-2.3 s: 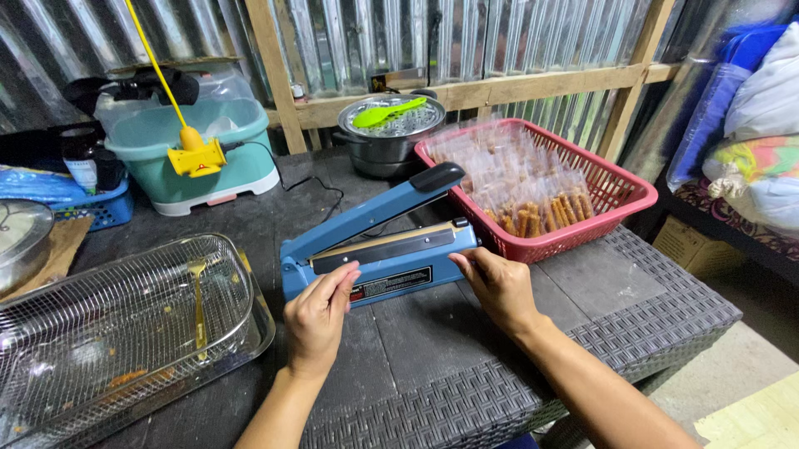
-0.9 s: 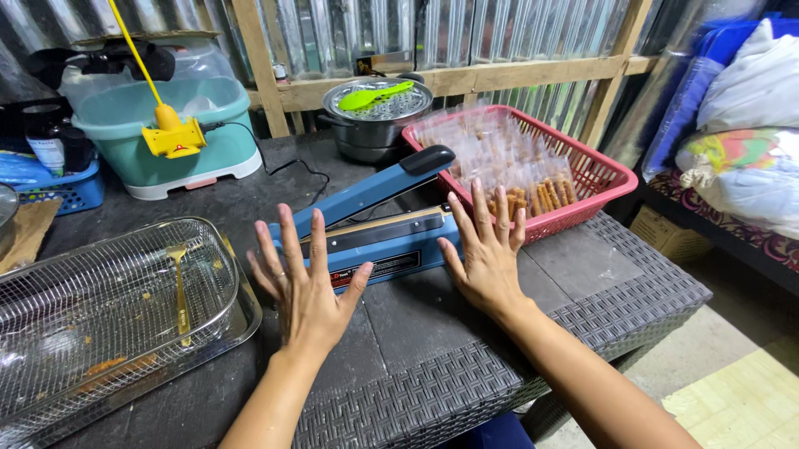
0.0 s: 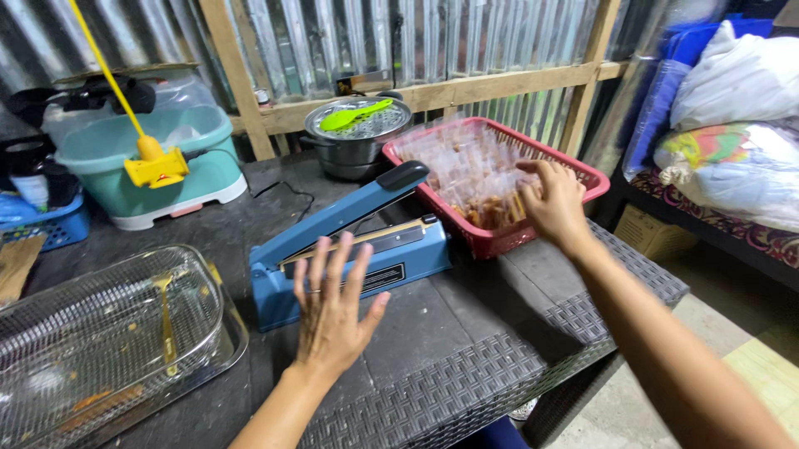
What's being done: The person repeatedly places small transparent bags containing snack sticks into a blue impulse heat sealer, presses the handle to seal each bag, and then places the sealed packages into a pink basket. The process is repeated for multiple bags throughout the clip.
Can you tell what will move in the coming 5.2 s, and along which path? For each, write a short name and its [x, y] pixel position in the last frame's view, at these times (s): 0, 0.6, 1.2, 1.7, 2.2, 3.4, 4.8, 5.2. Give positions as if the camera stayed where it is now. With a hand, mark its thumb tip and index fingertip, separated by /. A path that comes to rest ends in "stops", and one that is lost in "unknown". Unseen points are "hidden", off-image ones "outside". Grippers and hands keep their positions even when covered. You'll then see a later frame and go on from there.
clear bag of snack sticks: [494, 206] [502, 203] [484, 188] [424, 276] [360, 308] [376, 322] [382, 276] [384, 273]
left hand: [386, 297]/[364, 246] [441, 256]/[436, 222] [459, 231]/[423, 195] [407, 269]/[410, 262] [337, 310]/[343, 298] [359, 312]/[365, 302] [373, 276]/[379, 283] [374, 273]/[381, 279]
right hand: [523, 187]/[523, 168] [509, 192]/[509, 188] [511, 148]/[508, 149] [448, 256]/[439, 239] [424, 254]/[453, 212] [444, 248]/[422, 249] [411, 266]/[406, 283] [428, 248]/[443, 253]

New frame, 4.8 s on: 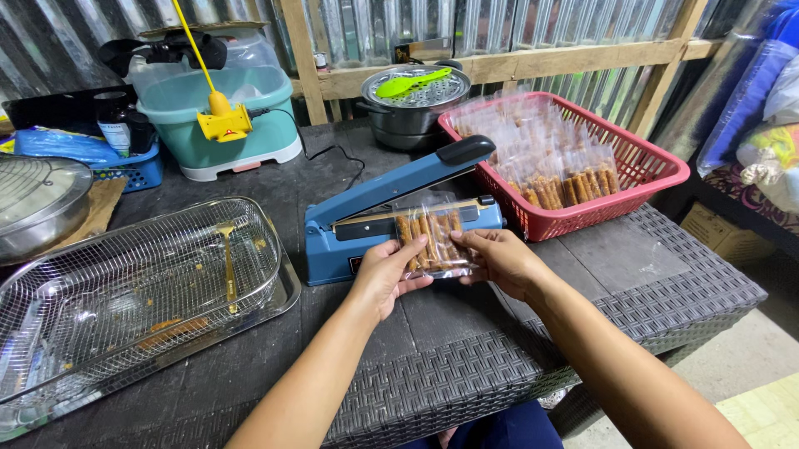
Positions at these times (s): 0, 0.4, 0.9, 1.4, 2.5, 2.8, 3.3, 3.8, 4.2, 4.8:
blue impulse heat sealer: [402, 229] [402, 229] [401, 228] [401, 229] [399, 230] [400, 230] [400, 230] [400, 230] [403, 225] [399, 211]
clear bag of snack sticks: [431, 237] [432, 235] [436, 235] [437, 235] [434, 239] [434, 243] [443, 253] [428, 254] [411, 255] [428, 257]
left hand: [421, 237]/[425, 246] [421, 235]/[427, 243] [421, 233]/[427, 240] [419, 232]/[427, 238] [420, 234]/[426, 241] [424, 242]/[430, 247] [431, 258]/[436, 253] [423, 258]/[423, 252] [403, 259]/[404, 254] [414, 254]/[419, 255]
right hand: [458, 232]/[450, 249] [478, 215]/[491, 223] [485, 200]/[464, 150] [491, 204]/[466, 161] [497, 209]/[469, 160] [500, 221]/[500, 181] [469, 258]/[461, 256] [489, 232]/[505, 213] [480, 234]/[485, 195] [474, 248]/[490, 191]

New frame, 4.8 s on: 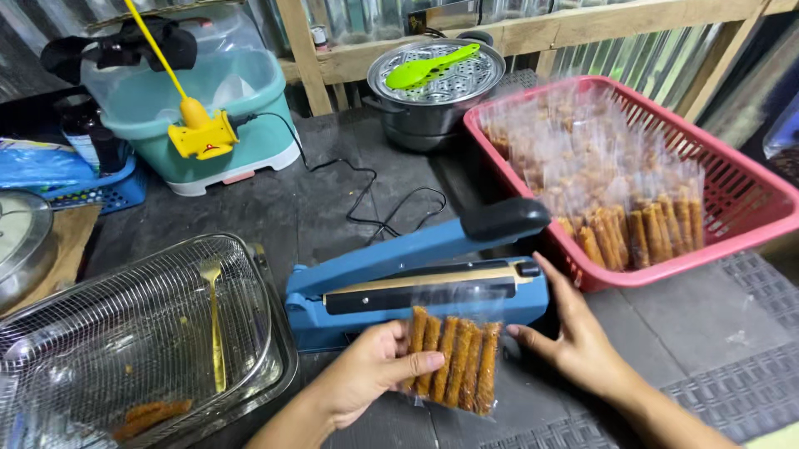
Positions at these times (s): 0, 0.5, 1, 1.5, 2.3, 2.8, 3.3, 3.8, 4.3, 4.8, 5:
clear bag of snack sticks: [453, 354] [459, 340] [475, 342] [461, 336] stops
left hand: [436, 357]/[442, 342] [444, 341]/[452, 337] [465, 347]/[465, 342] [441, 327]/[452, 335] [414, 299]/[440, 340] [416, 302]/[435, 344] [441, 328]/[445, 347] [437, 325]/[444, 342] stops
right hand: [512, 331]/[538, 253] [525, 348]/[564, 267] [551, 367]/[530, 352] [503, 339]/[492, 341] [494, 340]/[489, 350] [496, 341]/[489, 350] [535, 300]/[531, 271] [541, 288]/[497, 223] [547, 304]/[496, 238] stops

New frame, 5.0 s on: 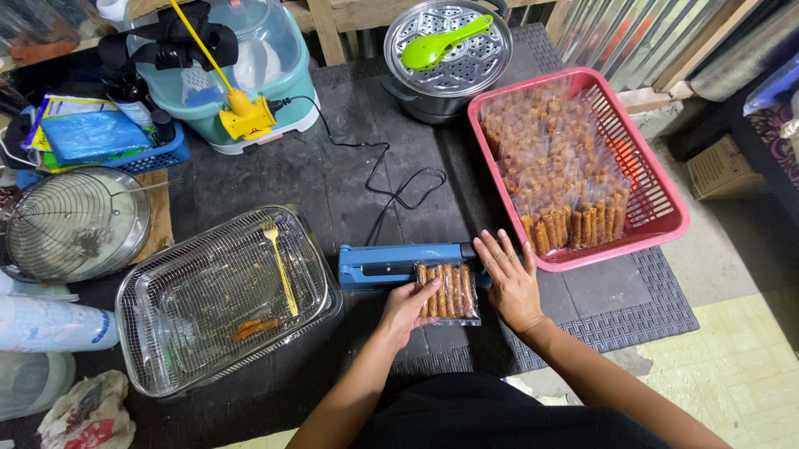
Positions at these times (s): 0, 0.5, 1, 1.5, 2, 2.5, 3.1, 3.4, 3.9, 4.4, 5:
blue impulse heat sealer: [419, 264] [420, 265] [420, 265] [420, 265] [420, 265] [412, 272] [406, 267] [404, 266] [404, 265] [404, 269] [408, 272]
clear bag of snack sticks: [448, 291] [448, 292] [446, 293] [449, 296] [446, 295] [455, 291] [462, 299] [465, 300] [466, 300] [469, 303] [458, 320]
left hand: [436, 281]/[439, 289] [437, 282]/[441, 290] [439, 289]/[442, 292] [440, 306]/[445, 296] [439, 301]/[441, 293] [448, 304]/[450, 294] [460, 310]/[459, 304] [464, 310]/[463, 304] [467, 311]/[463, 309] [467, 314]/[467, 308] [451, 323]/[453, 315]
right hand: [501, 279]/[478, 240] [502, 280]/[477, 241] [504, 296]/[516, 254] [473, 300]/[468, 291] [488, 297]/[484, 288] [501, 276]/[498, 262] [501, 283]/[498, 270] [501, 280]/[497, 274] [503, 277]/[499, 275] [505, 277]/[500, 276] [473, 326]/[480, 323]

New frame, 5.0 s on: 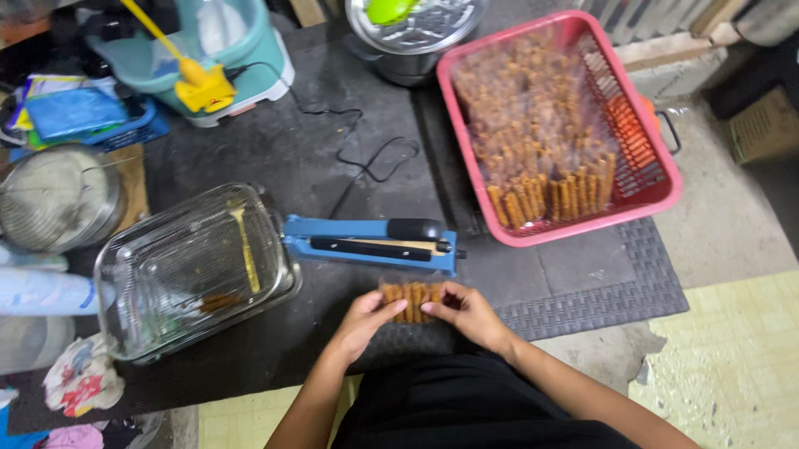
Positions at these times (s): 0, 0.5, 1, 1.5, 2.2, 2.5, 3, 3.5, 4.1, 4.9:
blue impulse heat sealer: [372, 246] [372, 246] [372, 246] [372, 246] [353, 256] stops
clear bag of snack sticks: [411, 301] [387, 291] [377, 284] stops
left hand: [402, 303]/[409, 295] [370, 272]/[381, 281] [362, 264]/[371, 274] [367, 272]/[375, 275] [370, 273]/[374, 279] stops
right hand: [425, 307]/[434, 304] [400, 289]/[399, 295] [393, 278]/[391, 281] [387, 278]/[389, 287] [416, 284]/[396, 241] [421, 280]/[397, 244] stops

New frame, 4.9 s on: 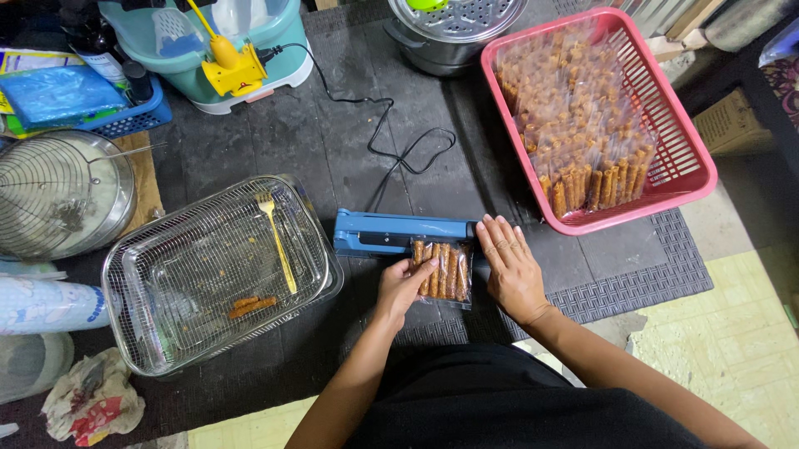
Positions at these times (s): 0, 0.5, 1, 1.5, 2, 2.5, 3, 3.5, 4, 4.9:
clear bag of snack sticks: [441, 271] [441, 271] [441, 271] [458, 282] [455, 277] [464, 276] [462, 276] [455, 270] [471, 260] [498, 246]
left hand: [435, 261]/[433, 268] [435, 261]/[433, 270] [434, 266]/[434, 265] [447, 289]/[450, 280] [445, 289]/[446, 275] [451, 289]/[454, 270] [453, 286]/[456, 267] [454, 279]/[458, 261] [466, 275]/[465, 256] [483, 259]/[479, 239]
right hand: [499, 260]/[480, 224] [500, 258]/[482, 224] [509, 263]/[495, 219] [474, 297]/[473, 286] [478, 296]/[480, 263] [498, 288]/[497, 266] [494, 291]/[493, 270] [491, 280]/[492, 271] [500, 265]/[503, 248] [529, 223]/[525, 211]

